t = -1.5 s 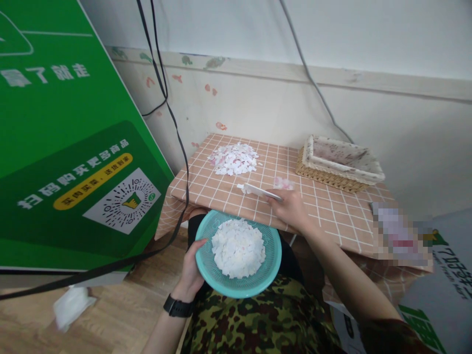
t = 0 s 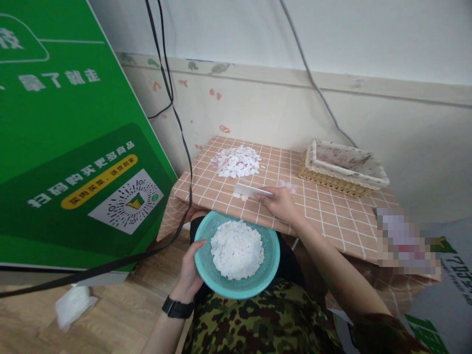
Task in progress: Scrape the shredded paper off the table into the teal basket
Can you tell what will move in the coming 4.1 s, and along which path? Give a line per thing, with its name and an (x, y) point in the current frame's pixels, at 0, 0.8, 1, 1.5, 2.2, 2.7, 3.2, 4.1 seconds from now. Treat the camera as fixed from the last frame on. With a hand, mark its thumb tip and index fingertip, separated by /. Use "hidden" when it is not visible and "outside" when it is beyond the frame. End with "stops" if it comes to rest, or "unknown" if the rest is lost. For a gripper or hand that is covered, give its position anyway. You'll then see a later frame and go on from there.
white plastic scraper: (253, 192) (266, 192) (264, 194) (255, 194) (240, 214) (234, 189) (253, 184) (256, 181)
right hand: (260, 195)/(255, 194) (272, 194)/(275, 198) (269, 196)/(270, 201) (261, 199)/(255, 197) (252, 218)/(242, 213) (241, 201)/(235, 191) (259, 196)/(255, 191) (261, 192)/(258, 189)

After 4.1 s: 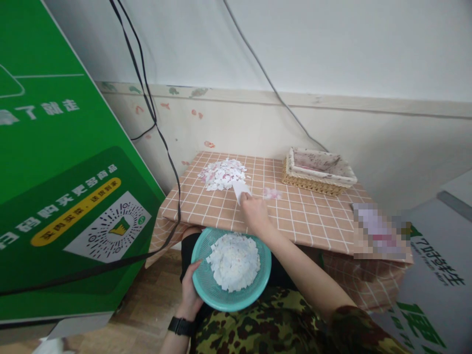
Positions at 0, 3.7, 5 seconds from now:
teal plastic basket: (232, 267) (222, 246) (240, 271)
white plastic scraper: (242, 192) (256, 181) (256, 184)
left hand: (203, 263)/(205, 260) (241, 295)/(231, 310) (211, 267)/(216, 265)
right hand: (248, 202)/(245, 199) (259, 183)/(266, 189) (258, 184)/(267, 185)

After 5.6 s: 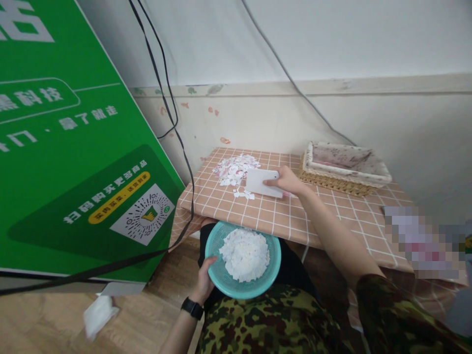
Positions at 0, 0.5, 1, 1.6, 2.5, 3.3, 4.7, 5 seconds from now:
white plastic scraper: (264, 183) (264, 185) (268, 182) (260, 187) (270, 201) (261, 202) (264, 190) (260, 192)
right hand: (267, 182)/(272, 184) (266, 185)/(271, 187) (272, 182)/(277, 185) (264, 190)/(267, 192) (275, 207)/(275, 213) (269, 206)/(259, 201) (269, 195)/(266, 193) (265, 195)/(265, 197)

